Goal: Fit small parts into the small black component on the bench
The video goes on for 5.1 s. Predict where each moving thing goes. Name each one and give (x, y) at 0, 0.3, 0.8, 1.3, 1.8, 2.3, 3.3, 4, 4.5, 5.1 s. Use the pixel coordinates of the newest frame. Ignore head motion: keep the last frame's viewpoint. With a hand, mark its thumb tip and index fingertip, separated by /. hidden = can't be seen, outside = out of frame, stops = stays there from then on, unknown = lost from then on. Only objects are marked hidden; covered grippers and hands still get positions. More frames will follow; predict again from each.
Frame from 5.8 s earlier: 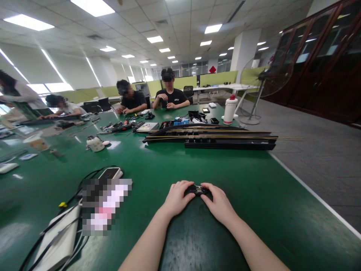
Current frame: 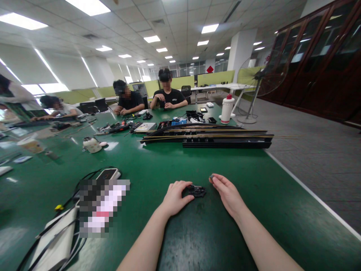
small round metal part: (211, 179) (210, 179) (204, 183) (196, 188) hidden hidden hidden (196, 187) stops
right hand: (213, 177)/(212, 175) (212, 178)/(212, 176) (205, 184)/(205, 179) (198, 197)/(195, 192) (198, 197)/(195, 191) (198, 196)/(195, 191) (199, 198)/(196, 189) (201, 194)/(199, 182) (201, 193)/(199, 183) (198, 196)/(196, 190)

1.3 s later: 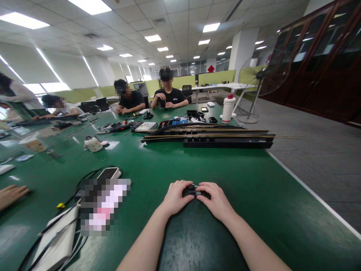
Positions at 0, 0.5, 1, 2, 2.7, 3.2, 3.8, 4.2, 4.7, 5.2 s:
small round metal part: (197, 188) hidden hidden hidden (197, 187) (197, 187) (199, 186) (200, 185) (202, 185) (211, 178)
right hand: (198, 196)/(195, 191) (199, 196)/(195, 191) (199, 195)/(195, 190) (200, 197)/(196, 189) (202, 193)/(199, 182) (202, 192)/(199, 183) (199, 196)/(197, 190) (200, 197)/(197, 192) (204, 187)/(203, 183) (212, 178)/(213, 175)

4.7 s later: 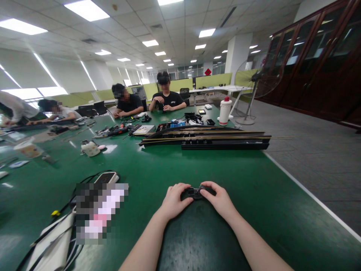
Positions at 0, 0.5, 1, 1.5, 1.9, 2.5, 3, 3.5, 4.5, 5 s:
small round metal part: (200, 187) (209, 180) (212, 180) (215, 179) (210, 180) (200, 187) (197, 190) hidden hidden (195, 190)
right hand: (202, 190)/(201, 186) (210, 181)/(211, 178) (214, 178)/(215, 176) (218, 177)/(219, 176) (212, 179)/(213, 177) (201, 189)/(201, 185) (199, 195)/(197, 189) (197, 198)/(194, 193) (197, 200)/(195, 194) (199, 197)/(197, 185)

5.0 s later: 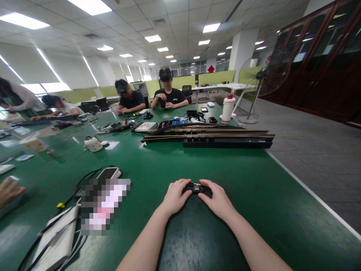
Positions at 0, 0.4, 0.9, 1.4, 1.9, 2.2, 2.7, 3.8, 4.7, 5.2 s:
small round metal part: (197, 187) (197, 187) (198, 187) (199, 187) (200, 187) (203, 183) (208, 179) (210, 178) (202, 183) hidden
left hand: (190, 191)/(192, 181) (190, 191)/(191, 180) (193, 198)/(192, 182) (193, 199)/(194, 184) (191, 197)/(192, 185) stops
right hand: (201, 194)/(198, 182) (202, 191)/(199, 183) (198, 198)/(195, 189) (198, 199)/(196, 193) (201, 190)/(200, 187) (204, 185)/(204, 182) (208, 180)/(209, 177) (213, 178)/(212, 175) (203, 186)/(203, 181) (198, 194)/(195, 190)

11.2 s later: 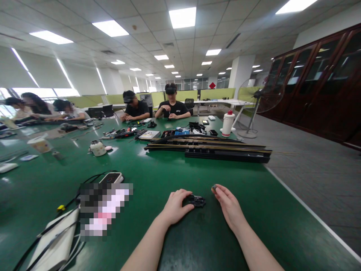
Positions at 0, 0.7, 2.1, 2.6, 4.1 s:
small round metal part: (214, 189) (213, 189) (208, 190) (202, 194) hidden
right hand: (217, 188)/(215, 186) (216, 188)/(215, 185) (210, 191)/(209, 188) (204, 196)/(203, 191) (199, 204)/(195, 199)

